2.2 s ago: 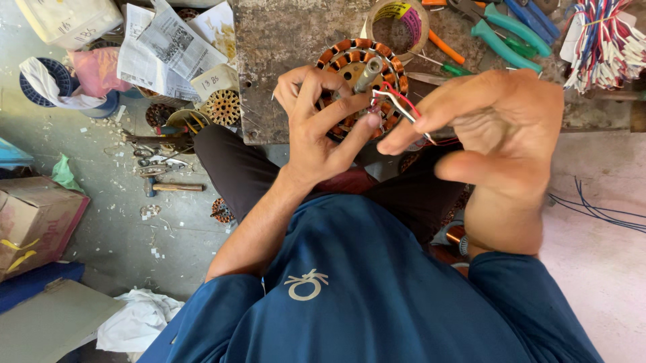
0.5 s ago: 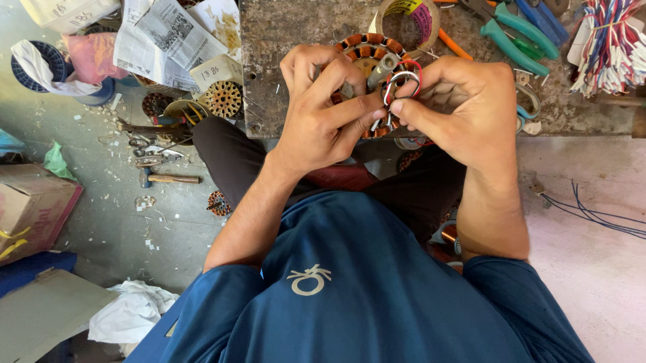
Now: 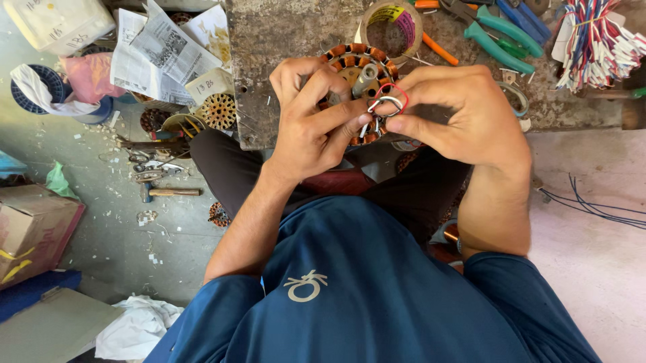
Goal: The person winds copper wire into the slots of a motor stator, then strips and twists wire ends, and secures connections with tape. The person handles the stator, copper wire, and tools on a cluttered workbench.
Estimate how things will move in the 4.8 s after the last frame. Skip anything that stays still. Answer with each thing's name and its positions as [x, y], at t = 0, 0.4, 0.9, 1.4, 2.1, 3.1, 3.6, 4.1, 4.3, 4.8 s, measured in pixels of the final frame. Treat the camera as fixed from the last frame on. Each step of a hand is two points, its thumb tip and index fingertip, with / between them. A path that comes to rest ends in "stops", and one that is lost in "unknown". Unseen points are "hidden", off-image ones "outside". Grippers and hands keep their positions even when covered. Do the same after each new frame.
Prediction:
red, white and black lead wires: [388, 101] [380, 92] [371, 87] [373, 84] [391, 140] [386, 141] [394, 147] [387, 157] [391, 153] [393, 148]
right hand: [386, 125]/[388, 105] [378, 103]/[385, 95] [374, 99]/[382, 89] [377, 117]/[379, 99] [413, 176]/[423, 173] [394, 142]/[404, 132] [414, 156]/[424, 157] [378, 147]/[387, 137] [380, 138]/[387, 135] [387, 146]/[395, 143]

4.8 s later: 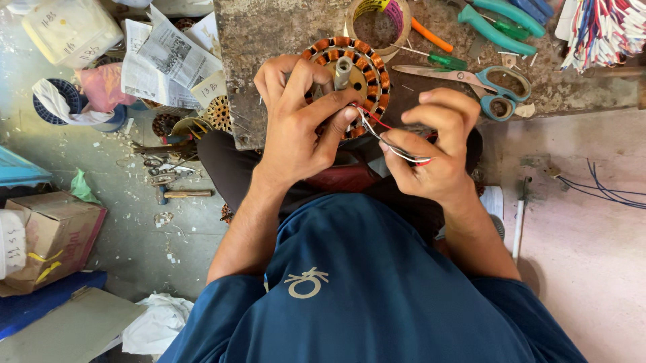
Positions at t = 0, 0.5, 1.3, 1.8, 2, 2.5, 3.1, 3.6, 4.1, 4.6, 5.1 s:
copper-wound motor stator: [343, 85] [342, 86] [341, 88] [344, 92] [344, 93] [347, 90] [336, 78] [345, 83] [355, 94] stops
red, white and black lead wires: [386, 141] [378, 133] [394, 109] [361, 56] [361, 56] [363, 51] [351, 37] [385, 86] [384, 141] [369, 147] [375, 157]
left hand: [358, 113]/[357, 97] [359, 117]/[357, 99] [346, 106]/[335, 74] [331, 107]/[344, 58] [331, 107]/[346, 60] [336, 102]/[346, 64] [333, 96]/[343, 40] [393, 95]/[388, 78] [389, 197]/[400, 180] [389, 210]/[386, 199] [380, 223]/[384, 200]
right hand: [381, 140]/[388, 136] [371, 147]/[378, 140] [373, 106]/[380, 100] [345, 144]/[356, 114] [331, 147]/[349, 108] [340, 141]/[347, 106] [342, 127]/[346, 95] [355, 138]/[356, 109] [398, 196]/[416, 188] [510, 2]/outside outside

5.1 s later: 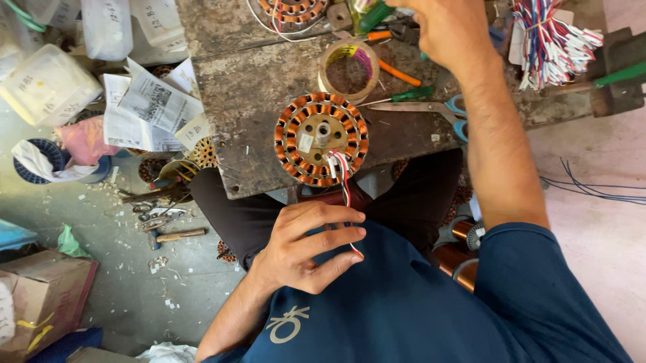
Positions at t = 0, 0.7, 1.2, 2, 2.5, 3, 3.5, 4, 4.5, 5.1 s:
thin copper wire piece: hidden hidden [500, 165] [432, 220] [423, 231] [411, 247] [401, 220] [399, 220] [397, 219] [393, 196]
left hand: [360, 255]/[360, 234] [346, 262]/[347, 242] [393, 304]/[394, 284] [410, 224]/[416, 221] [349, 211]/[354, 209] [373, 296]/[364, 274] [386, 237]/[390, 232] [251, 181]/[243, 191] [360, 246]/[342, 223] [341, 206]/[323, 205]
right hand: [418, 15]/[398, 2] [431, 16]/[432, 12] [517, 162]/[518, 156] [445, 222]/[464, 213] [515, 196]/[515, 195] [433, 250]/[453, 228] [416, 222]/[416, 215] [528, 188]/[546, 182] [430, 201]/[444, 190] [439, 201]/[459, 191]

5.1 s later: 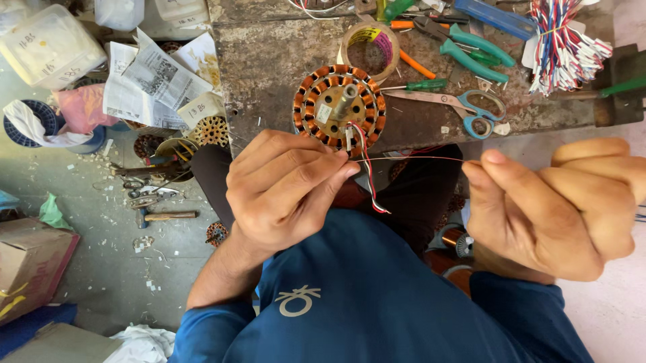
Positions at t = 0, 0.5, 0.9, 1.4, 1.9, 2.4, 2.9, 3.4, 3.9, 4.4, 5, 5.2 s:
thin copper wire piece: [414, 157] [402, 146] [415, 139] [426, 115] [400, 99] [405, 102] [372, 97] [347, 96] [393, 118] hidden hidden hidden
left hand: [359, 164]/[343, 159] [341, 154]/[330, 148] [344, 163]/[330, 147] [327, 136]/[317, 122] [322, 124]/[315, 113] [320, 122]/[313, 113] [320, 123]/[313, 113] [317, 123]/[312, 113] [378, 105]/[366, 68] [373, 75]/[377, 66] [374, 65]/[378, 45] [371, 70]/[381, 48]
right hand: [458, 169]/[482, 157] [454, 168]/[473, 158] [494, 158]/[525, 142] [514, 123]/[535, 97] [510, 116]/[510, 82] [512, 127]/[510, 93] [423, 98]/[408, 84] [383, 77]/[373, 70] [400, 134]/[394, 135] [358, 116]/[361, 83] [362, 116]/[370, 101] [373, 118]/[380, 108]

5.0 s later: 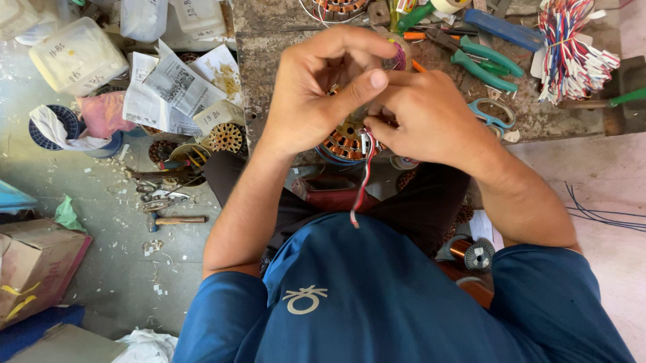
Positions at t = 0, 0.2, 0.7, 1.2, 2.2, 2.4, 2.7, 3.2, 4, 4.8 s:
red, white and black lead wires: [365, 179] [365, 179] [365, 179] [365, 179] [387, 172] [374, 173] [399, 184] [388, 180] [383, 180] [371, 146]
thin copper wire piece: hidden hidden [402, 118] [392, 150] [393, 157] [393, 159] [393, 161] [409, 174] [401, 184] [403, 186]
left hand: [383, 76]/[388, 58] [380, 81]/[391, 60] [369, 97]/[369, 94] [344, 142]/[341, 138] [387, 183]/[375, 171] [380, 183]/[375, 174] [396, 194]/[400, 185] [405, 183]/[411, 185] [398, 185]/[398, 180] [394, 184]/[397, 179]
right hand: [370, 124]/[378, 110] [380, 127]/[388, 117] [427, 152]/[434, 144] [459, 150]/[449, 144] [393, 162]/[398, 153] [392, 182]/[402, 171] [408, 186]/[422, 181] [416, 185]/[427, 180] [406, 184]/[411, 183] [410, 179]/[409, 181]

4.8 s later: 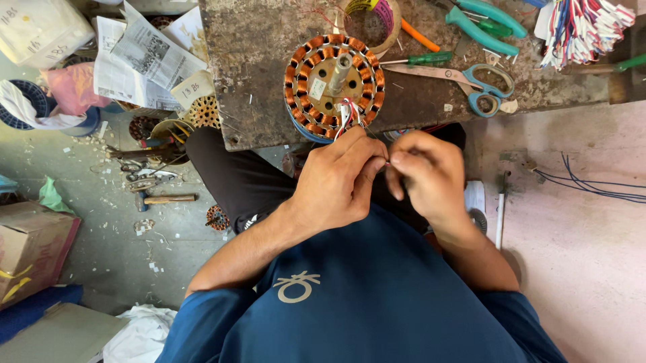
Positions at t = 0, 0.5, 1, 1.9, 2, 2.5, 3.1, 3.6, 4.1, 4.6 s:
red, white and black lead wires: [350, 119] [350, 119] [350, 119] [349, 119] [350, 118] [349, 117] [349, 118] [350, 116] [378, 151] [391, 137]
thin copper wire piece: [388, 162] [383, 161] [386, 164] [384, 160] [384, 161] [383, 162] [384, 160] [388, 150] [384, 150] [399, 129]
left hand: [377, 161]/[381, 156] [373, 161]/[376, 157] [374, 163]/[378, 157] [373, 159]/[377, 155] [373, 159]/[377, 154] [372, 160]/[376, 154] [372, 159]/[376, 155] [379, 158]/[376, 150] [374, 152]/[371, 147] [376, 153]/[380, 139]
right hand: [397, 155]/[395, 157] [386, 164]/[388, 164] [394, 162]/[399, 161] [384, 161]/[392, 156] [381, 167]/[385, 162] [393, 159]/[394, 158] [389, 156]/[397, 153] [397, 148]/[401, 150] [398, 147]/[390, 143] [410, 125]/[408, 115]

